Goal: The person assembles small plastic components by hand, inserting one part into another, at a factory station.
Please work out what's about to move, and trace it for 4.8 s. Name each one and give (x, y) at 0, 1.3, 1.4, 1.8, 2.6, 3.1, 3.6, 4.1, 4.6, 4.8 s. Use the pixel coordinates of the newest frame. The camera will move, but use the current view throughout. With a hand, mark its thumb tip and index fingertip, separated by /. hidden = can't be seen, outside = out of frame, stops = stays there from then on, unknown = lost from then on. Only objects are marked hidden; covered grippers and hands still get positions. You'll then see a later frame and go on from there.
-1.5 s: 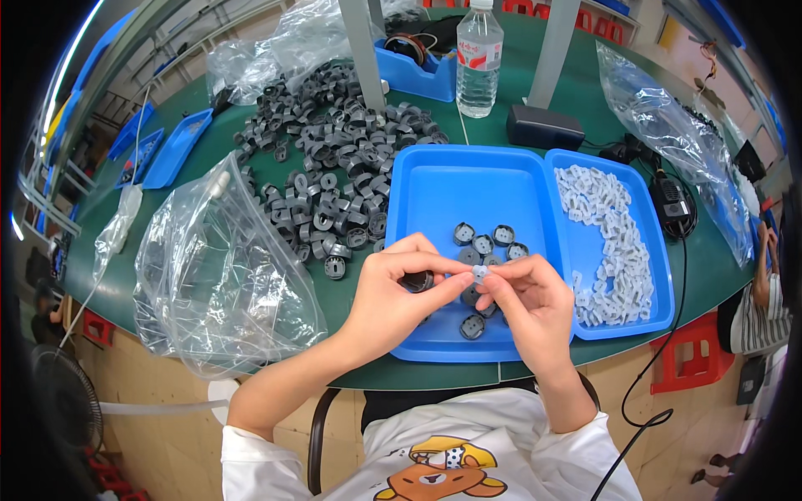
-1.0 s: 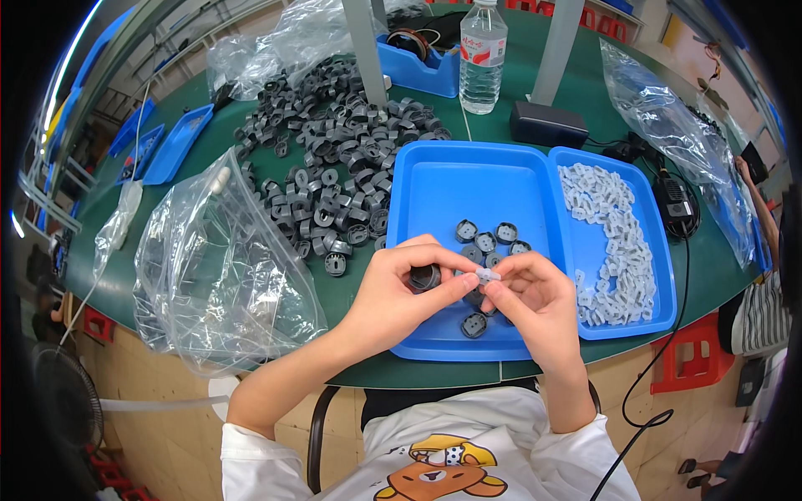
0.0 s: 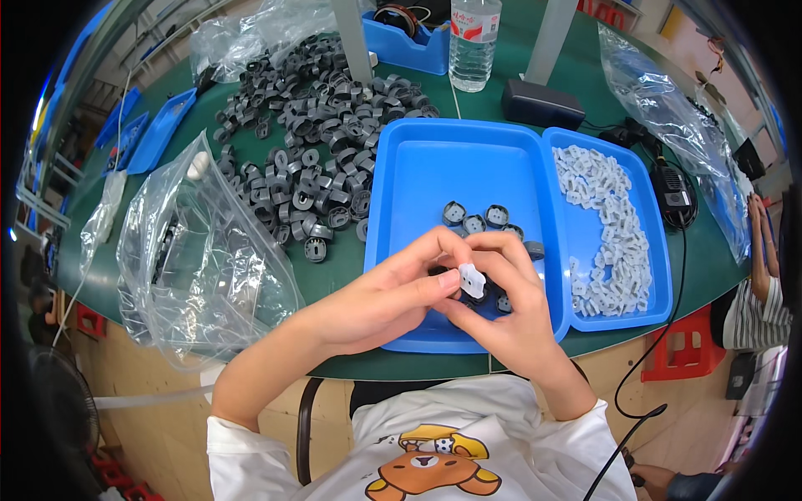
dark gray round plastic housing: (474, 292) (473, 263) (474, 261) (472, 260) (473, 267) (476, 275) (473, 279) (469, 288) (473, 281) (474, 283)
small white plastic insert: (471, 281) (472, 261) (472, 259) (469, 258) (472, 266) (476, 275) (471, 277) (473, 279) stops
left hand: (453, 273)/(463, 264) (458, 275)/(455, 253) (453, 272)/(455, 246) (451, 267)/(451, 257) (453, 269)/(454, 264) (460, 269)/(472, 255) (457, 274)/(471, 258) (458, 283)/(468, 273) (462, 281)/(478, 262) (463, 286)/(478, 268)
right hand: (445, 304)/(455, 259) (473, 282)/(486, 244) (475, 278)/(486, 244) (478, 273)/(483, 243) (471, 285)/(481, 253) (475, 291)/(484, 259) (472, 297)/(477, 263) (472, 303)/(476, 271) (477, 300)/(483, 266) (477, 301)/(482, 268)

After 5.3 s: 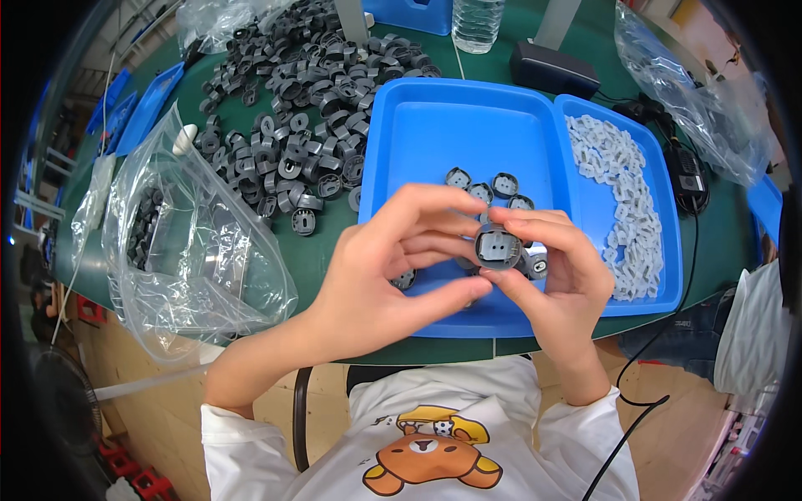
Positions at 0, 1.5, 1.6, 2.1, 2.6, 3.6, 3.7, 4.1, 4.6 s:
dark gray round plastic housing: (497, 247) (500, 295) (499, 295) (481, 296) (479, 293) (495, 290) (495, 286) (502, 293) (484, 259)
small white plastic insert: (497, 248) (500, 291) (499, 292) hidden hidden hidden hidden hidden hidden
left hand: (475, 289)/(478, 221) (476, 315)/(497, 272) (477, 316)/(498, 273) (471, 310)/(501, 272) (465, 301)/(493, 267) (472, 291)/(503, 265) (474, 286)/(505, 262) (477, 297)/(505, 260) (407, 195)/(406, 174)
right hand: (488, 274)/(503, 226) (502, 298)/(479, 266) (498, 302)/(476, 270) (486, 299)/(472, 256) (485, 293)/(479, 256) (472, 304)/(508, 292) (477, 305)/(505, 284) (491, 303)/(523, 262) (493, 281)/(502, 250)

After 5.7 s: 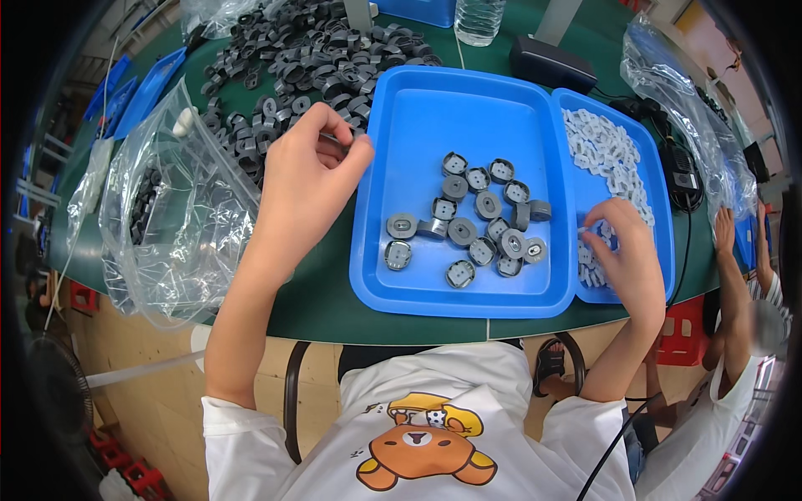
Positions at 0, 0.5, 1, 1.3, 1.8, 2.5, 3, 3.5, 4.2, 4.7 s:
dark gray round plastic housing: hidden (393, 183) (407, 219) (400, 193) (462, 228) (487, 214) (477, 214) (477, 211) (471, 226) (470, 237)
small white plastic insert: hidden (496, 220) (475, 199) (465, 189) (475, 220) (477, 216) (465, 201) (469, 210) (467, 225) (471, 238)
left hand: (360, 143)/(344, 138) (424, 194)/(432, 191) (444, 211)/(446, 201) (446, 191)/(446, 196) (452, 201)/(463, 210) (461, 226)/(451, 221) (452, 211)/(444, 217) (457, 215)/(444, 225) (448, 229)/(436, 228) (444, 240)/(460, 213)
right hand: (594, 237)/(595, 221) (506, 234)/(516, 208) (483, 219)/(488, 192) (462, 235)/(484, 181) (464, 252)/(478, 197) (479, 239)/(499, 187) (484, 243)/(486, 188) (490, 233)/(501, 182) (486, 242)/(497, 187) (485, 250)/(502, 196)

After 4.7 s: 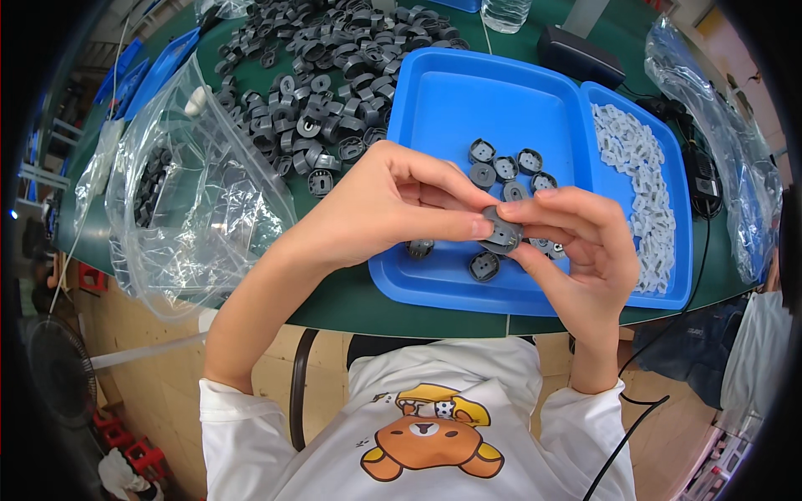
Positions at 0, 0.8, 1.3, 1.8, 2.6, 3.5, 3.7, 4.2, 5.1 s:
dark gray round plastic housing: (500, 229) (515, 270) (511, 269) (509, 278) (505, 310) (514, 317) (513, 315) (516, 267) (475, 190)
small white plastic insert: (501, 230) (515, 265) (512, 269) (508, 274) (503, 307) (514, 316) hidden hidden hidden
left hand: (472, 230)/(490, 203) (483, 279)/(523, 240) (484, 280)/(517, 244) (484, 291)/(515, 248) (484, 316)/(512, 280) (490, 328)/(512, 286) (491, 332)/(514, 290) (496, 306)/(518, 234) (470, 221)/(465, 182)
right hand: (514, 244)/(537, 189) (512, 278)/(511, 232) (505, 274)/(502, 241) (517, 278)/(505, 248) (512, 317)/(500, 287) (519, 340)/(506, 281) (510, 322)/(507, 276) (486, 321)/(548, 243) (538, 252)/(569, 215)

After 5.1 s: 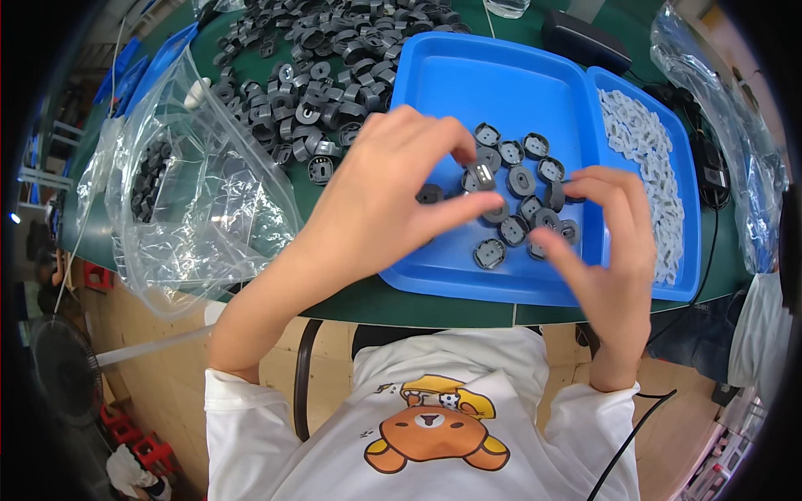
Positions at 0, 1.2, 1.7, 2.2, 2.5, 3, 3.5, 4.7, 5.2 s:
dark gray round plastic housing: (480, 174) (426, 121) stops
dark gray round plastic housing: hidden hidden (340, 64) (329, 75) (372, 93) (444, 160) (444, 143) (498, 209) (531, 211)
small white plastic insert: hidden hidden hidden hidden (613, 217) (516, 224) (518, 219) (513, 302) (508, 221)
left hand: (475, 206)/(469, 166) (346, 109)/(346, 96) (336, 66)/(323, 67) (334, 80)/(321, 76) (374, 77)/(389, 74) (483, 198)/(473, 220) (485, 206)/(483, 219) (480, 314)/(496, 295) (478, 236)/(479, 229)
right hand: (546, 238)/(578, 200) (652, 231)/(652, 216) (651, 226)/(650, 214) (646, 215)/(649, 207) (621, 220)/(621, 208) (516, 257)/(558, 195) (511, 238)/(579, 147) (509, 247)/(518, 184) (513, 231)/(541, 180)

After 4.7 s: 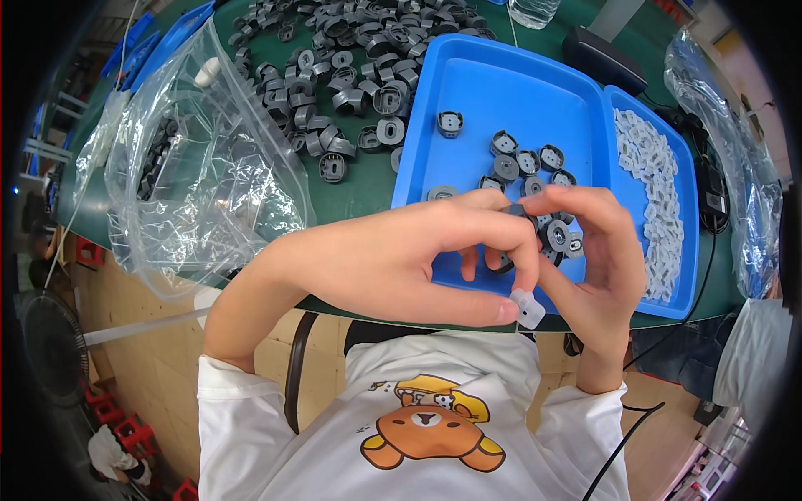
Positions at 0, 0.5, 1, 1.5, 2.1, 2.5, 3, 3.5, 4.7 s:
dark gray round plastic housing: (518, 218) (548, 222) (519, 221) (495, 221) (506, 215) (536, 221) (529, 226) (533, 239) (545, 276)
small white plastic insert: (526, 309) (528, 231) (523, 208) (508, 169) (514, 179) (520, 195) (521, 224) (534, 239) (545, 275)
left hand: (493, 320)/(511, 302) (498, 243)/(498, 236) (500, 222)/(492, 220) (485, 175)/(481, 184) (491, 178)/(491, 189) (495, 193)/(488, 203) (500, 228)/(488, 229) (509, 245)/(510, 230) (509, 290)/(555, 251)
right hand: (522, 255)/(541, 196) (526, 240)/(561, 193) (530, 239)/(545, 187) (503, 250)/(494, 223) (510, 241)/(521, 216) (525, 237)/(545, 196) (527, 246)/(531, 200) (521, 263)/(540, 211) (547, 309)/(541, 248)

